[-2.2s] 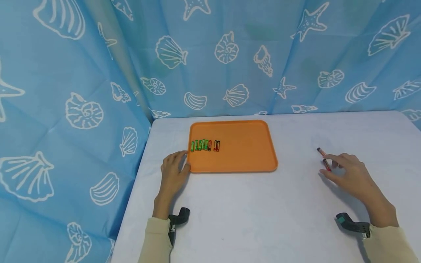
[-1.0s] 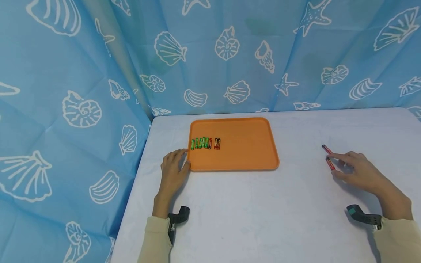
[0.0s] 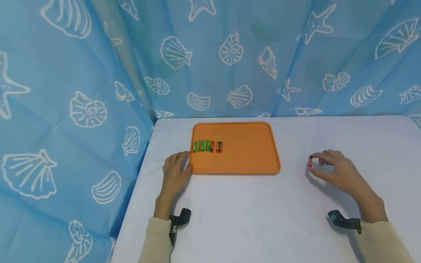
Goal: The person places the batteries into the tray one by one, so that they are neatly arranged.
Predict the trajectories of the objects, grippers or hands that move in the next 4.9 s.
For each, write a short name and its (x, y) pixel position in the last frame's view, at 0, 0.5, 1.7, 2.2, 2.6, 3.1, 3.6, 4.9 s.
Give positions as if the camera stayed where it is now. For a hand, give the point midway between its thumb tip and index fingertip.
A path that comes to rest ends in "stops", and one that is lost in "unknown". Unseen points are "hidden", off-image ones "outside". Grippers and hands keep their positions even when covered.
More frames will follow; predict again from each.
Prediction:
red and black battery: (310, 162) (294, 156) (251, 149) (241, 147) (232, 147) (229, 146) (227, 146) (223, 147)
right hand: (310, 164) (294, 158) (253, 150) (243, 149) (234, 148) (231, 148) (229, 147) (232, 145)

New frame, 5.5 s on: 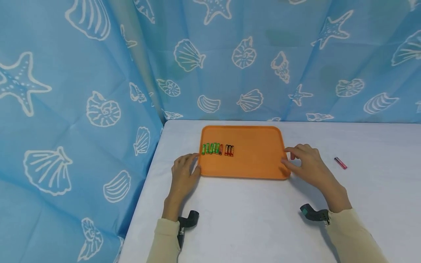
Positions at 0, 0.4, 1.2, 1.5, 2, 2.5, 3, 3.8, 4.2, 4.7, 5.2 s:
red and black battery: (341, 163) (341, 163) (341, 163) (341, 163) (339, 163) (333, 159) (313, 155) (286, 154) (268, 153) (252, 152) (242, 151)
right hand: (283, 156) (319, 159) (339, 164) (337, 162) (333, 163) (328, 161) (310, 156) (284, 156) (269, 154) (254, 154) (245, 153)

